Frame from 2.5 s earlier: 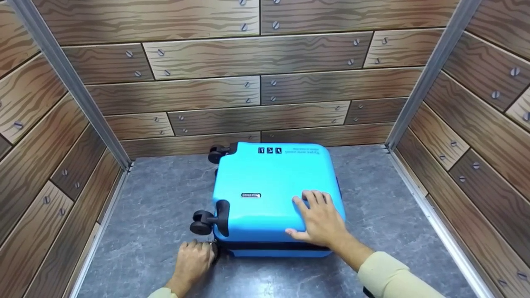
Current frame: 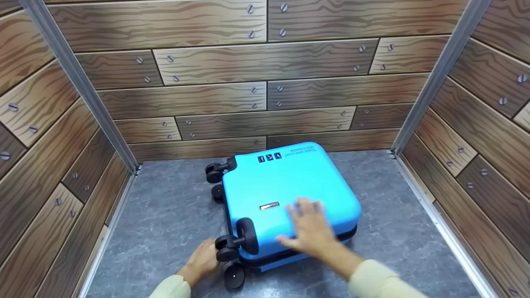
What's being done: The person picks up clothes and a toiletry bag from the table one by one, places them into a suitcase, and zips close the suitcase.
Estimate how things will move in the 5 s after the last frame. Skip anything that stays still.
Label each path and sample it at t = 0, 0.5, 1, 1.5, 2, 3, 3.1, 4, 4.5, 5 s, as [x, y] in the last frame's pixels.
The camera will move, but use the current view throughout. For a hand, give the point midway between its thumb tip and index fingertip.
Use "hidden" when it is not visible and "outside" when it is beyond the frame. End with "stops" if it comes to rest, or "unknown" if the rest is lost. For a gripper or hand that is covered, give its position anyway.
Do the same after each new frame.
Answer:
blue hard-shell wheeled suitcase: [288, 201] [289, 202] [289, 202] [289, 202] [296, 203] [308, 202] stops
right hand: [290, 223] [253, 230] [253, 232] [255, 233] [288, 251] [351, 221] [340, 215] [308, 213] stops

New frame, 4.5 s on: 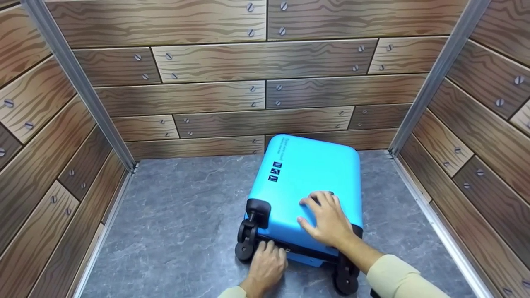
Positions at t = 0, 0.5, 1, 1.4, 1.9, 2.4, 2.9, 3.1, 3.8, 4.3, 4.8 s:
blue hard-shell wheeled suitcase: [307, 201] [306, 201] [306, 201] [306, 201] [305, 201] [307, 200] [307, 200] [308, 199] [307, 183] [305, 175] [305, 171]
left hand: [290, 256] [279, 254] [268, 249] [251, 242] [246, 222] [250, 206] [276, 205] [279, 206] [286, 197] [288, 187] [288, 184]
right hand: [306, 212] [306, 212] [306, 212] [306, 213] [305, 213] [308, 217] [328, 238] [336, 235] [342, 209] [340, 197] [339, 193]

